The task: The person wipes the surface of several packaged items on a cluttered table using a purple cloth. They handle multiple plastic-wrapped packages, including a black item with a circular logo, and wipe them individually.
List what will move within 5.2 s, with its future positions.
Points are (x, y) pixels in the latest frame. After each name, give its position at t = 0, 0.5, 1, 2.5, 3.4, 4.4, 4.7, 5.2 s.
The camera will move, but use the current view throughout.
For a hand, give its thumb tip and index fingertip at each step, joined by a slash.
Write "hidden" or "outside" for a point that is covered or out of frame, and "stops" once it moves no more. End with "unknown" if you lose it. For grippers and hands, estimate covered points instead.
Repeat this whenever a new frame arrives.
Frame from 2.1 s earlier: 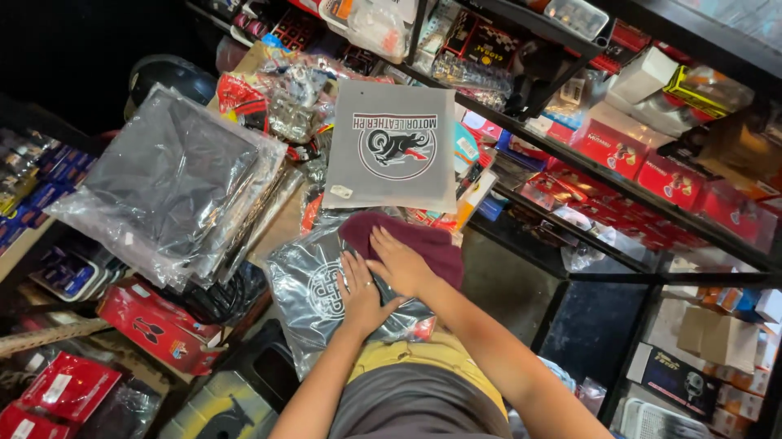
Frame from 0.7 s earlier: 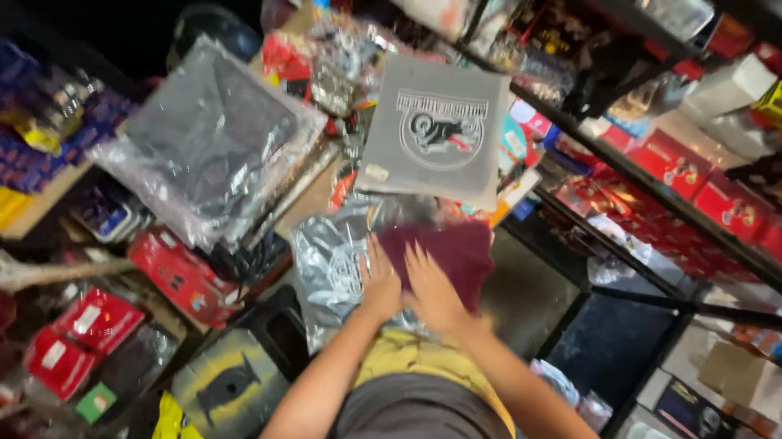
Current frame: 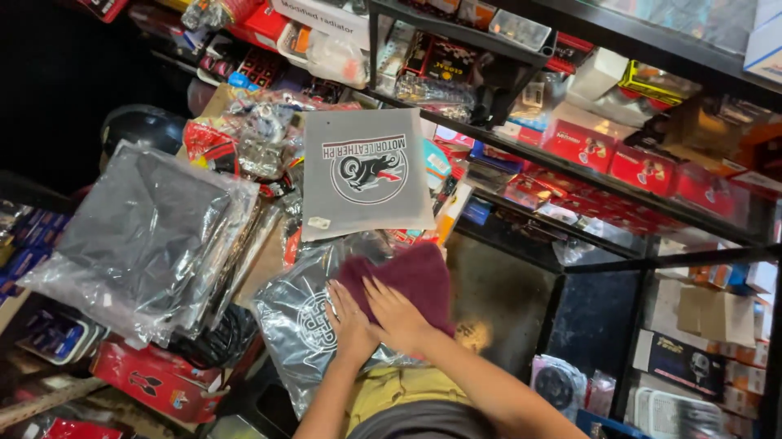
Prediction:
purple cloth: (406, 287) (392, 270) (412, 300) (405, 283) (400, 287) (377, 316) (361, 296) (368, 316)
plastic-wrapped black item with white circular logo: (332, 317) (330, 318) (332, 313) (331, 301) (324, 308) (318, 310) (314, 314) (322, 310)
left hand: (377, 324)/(338, 287) (391, 322)/(341, 288) (382, 324)/(340, 285) (381, 318)/(337, 270) (380, 323)/(325, 278) (336, 351)/(299, 296) (333, 353)/(299, 295) (326, 352)/(305, 293)
right hand: (370, 328)/(365, 291) (348, 287)/(346, 256) (387, 350)/(383, 306) (386, 321)/(381, 282) (392, 329)/(382, 292) (344, 356)/(342, 313) (308, 297)/(317, 265) (332, 357)/(326, 322)

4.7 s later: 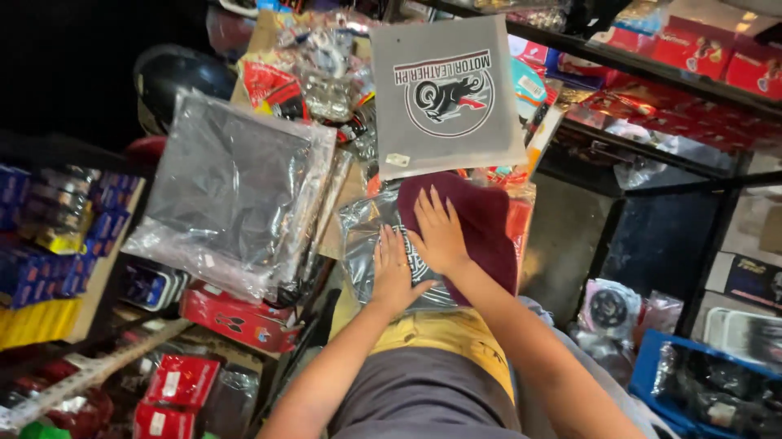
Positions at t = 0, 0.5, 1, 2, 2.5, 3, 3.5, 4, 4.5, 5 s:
purple cloth: (464, 232) (477, 252) (487, 255) (470, 215) (456, 209) (485, 216) (480, 206) (506, 214) (512, 272) (579, 272)
plastic-wrapped black item with white circular logo: (413, 250) (421, 245) (426, 242) (414, 236) (411, 233) (411, 233) (410, 239) (418, 238) (419, 235) (409, 232)
left hand: (434, 287)/(397, 231) (428, 286)/(403, 229) (429, 283)/(399, 222) (430, 273)/(391, 215) (429, 269)/(386, 216) (427, 272)/(383, 220) (430, 270)/(381, 220) (431, 274)/(384, 221) (473, 231)/(491, 220) (464, 243)/(486, 221)
right hand: (408, 233)/(416, 200) (443, 292)/(431, 258) (466, 311)/(449, 271) (427, 230)/(422, 194) (411, 230)/(406, 193) (429, 234)/(441, 197) (429, 220)/(441, 185) (477, 239)/(467, 205) (531, 277)/(530, 264) (615, 272)/(607, 262)

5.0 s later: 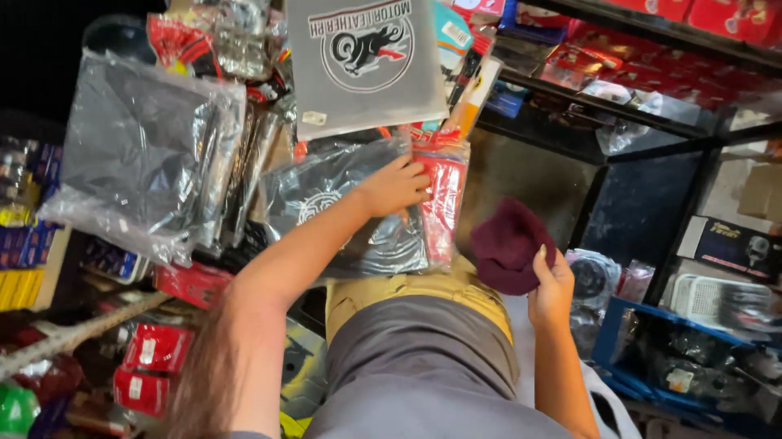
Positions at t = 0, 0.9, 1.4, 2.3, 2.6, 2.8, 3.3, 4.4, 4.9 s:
purple cloth: (510, 246) (503, 202) (599, 169) (502, 180) (494, 222) (514, 204) (507, 191) (505, 170) (405, 172)
plastic-wrapped black item with white circular logo: (346, 210) (367, 234) (437, 185) (421, 192) (412, 182) (406, 187) (405, 189) (394, 192) (385, 202)
left hand: (403, 221)/(424, 197) (364, 208)/(333, 201) (363, 203)/(359, 193) (344, 227)/(343, 224) (334, 233)/(341, 231) (328, 236)/(336, 237) (320, 248)/(325, 250) (356, 250)/(308, 255) (371, 277)/(344, 271)
right hand: (542, 246)/(537, 236) (534, 195)/(531, 183) (646, 165)/(638, 139) (510, 156)/(532, 148) (472, 193)/(477, 189) (487, 184)/(498, 187) (474, 179)/(489, 174) (476, 175)/(515, 153) (343, 177)/(331, 151)

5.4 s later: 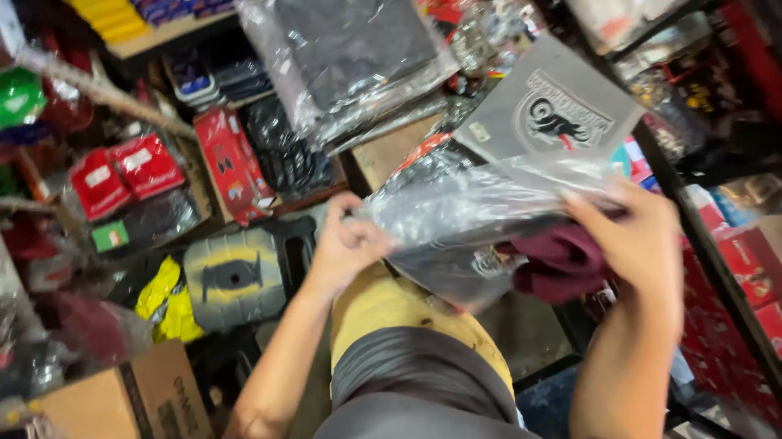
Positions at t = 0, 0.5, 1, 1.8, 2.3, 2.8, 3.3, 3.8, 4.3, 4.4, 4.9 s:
purple cloth: (560, 259) (525, 316) (502, 329) (501, 323) (528, 293) (676, 387) (506, 252) (533, 270) (434, 265) (449, 274) (556, 316)
plastic-wrapped black item with white circular logo: (479, 226) (487, 199) (455, 226) (449, 227) (456, 209) (446, 213) (444, 215) (445, 216) (442, 214) (439, 221) (444, 224)
left hand: (386, 247)/(358, 208) (405, 243)/(377, 190) (379, 286)/(377, 280) (391, 275)/(380, 282) (392, 205)/(388, 195) (385, 245)/(374, 254) (386, 246)/(371, 254) (372, 234)/(371, 255) (369, 244)/(371, 260) (366, 242)/(371, 255) (394, 279)/(393, 232)
right hand: (573, 204)/(581, 196) (553, 310)/(558, 293) (514, 312)/(510, 315) (496, 303)/(508, 297) (541, 259)/(544, 255) (608, 342)/(592, 299) (475, 308)/(449, 280) (497, 306)/(478, 292) (379, 295)/(366, 255) (399, 301)/(387, 260) (564, 339)/(598, 315)

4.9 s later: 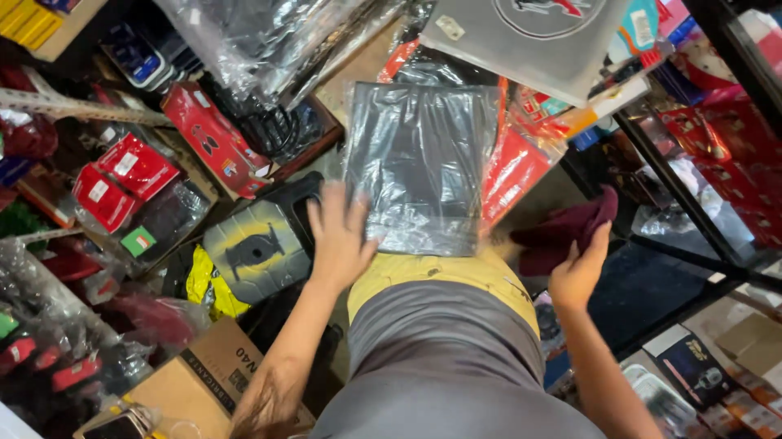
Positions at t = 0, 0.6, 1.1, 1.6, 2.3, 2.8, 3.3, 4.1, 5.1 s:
purple cloth: (565, 234) (526, 253) (510, 269) (509, 261) (555, 258) (526, 160) (524, 157) (552, 168) (502, 143)
plastic-wrapped black item with white circular logo: (419, 168) (417, 156) (415, 147) (422, 147) (466, 204) (449, 185) (447, 197) (423, 191) (424, 187)
left hand: (381, 238)/(365, 192) (413, 249)/(429, 222) (423, 237)/(430, 209) (443, 217)/(445, 214) (373, 149)/(372, 152) (389, 145)/(374, 159) (384, 141)/(376, 156) (344, 156)/(342, 172) (350, 151)/(345, 161)
right hand: (578, 255)/(610, 225) (542, 252)/(555, 249) (513, 272)/(521, 269) (521, 272)/(524, 269) (573, 245)/(574, 253) (461, 164)/(467, 137) (482, 164)/(486, 131) (558, 215)/(578, 179) (461, 155)/(471, 117)

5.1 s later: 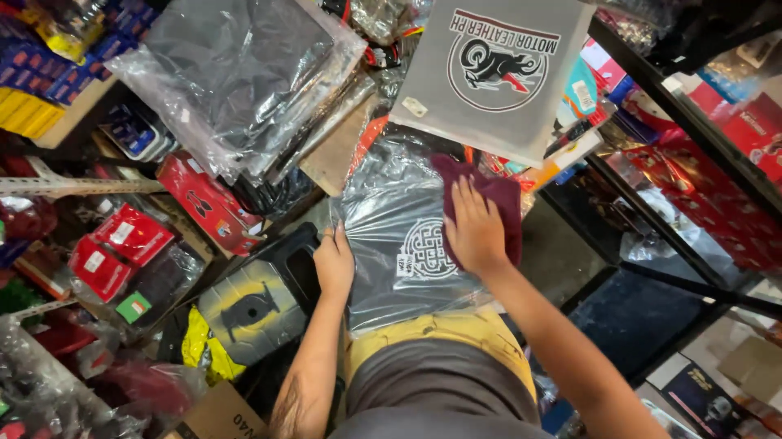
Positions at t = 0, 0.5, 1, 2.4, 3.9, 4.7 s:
purple cloth: (483, 207) (479, 207) (483, 254) (453, 232) (464, 251) (399, 209)
plastic-wrapped black item with white circular logo: (415, 250) (411, 240) (416, 247) (410, 243) (407, 237) (419, 231)
left hand: (341, 225)/(338, 232) (344, 226)/(338, 232) (345, 223)/(340, 235) (437, 270)/(416, 220) (439, 284)/(407, 202) (426, 262)/(402, 216)
right hand: (446, 220)/(451, 186) (434, 209)/(444, 174) (456, 271)/(469, 237) (415, 259)/(413, 229) (463, 282)/(469, 258) (386, 213)/(386, 196)

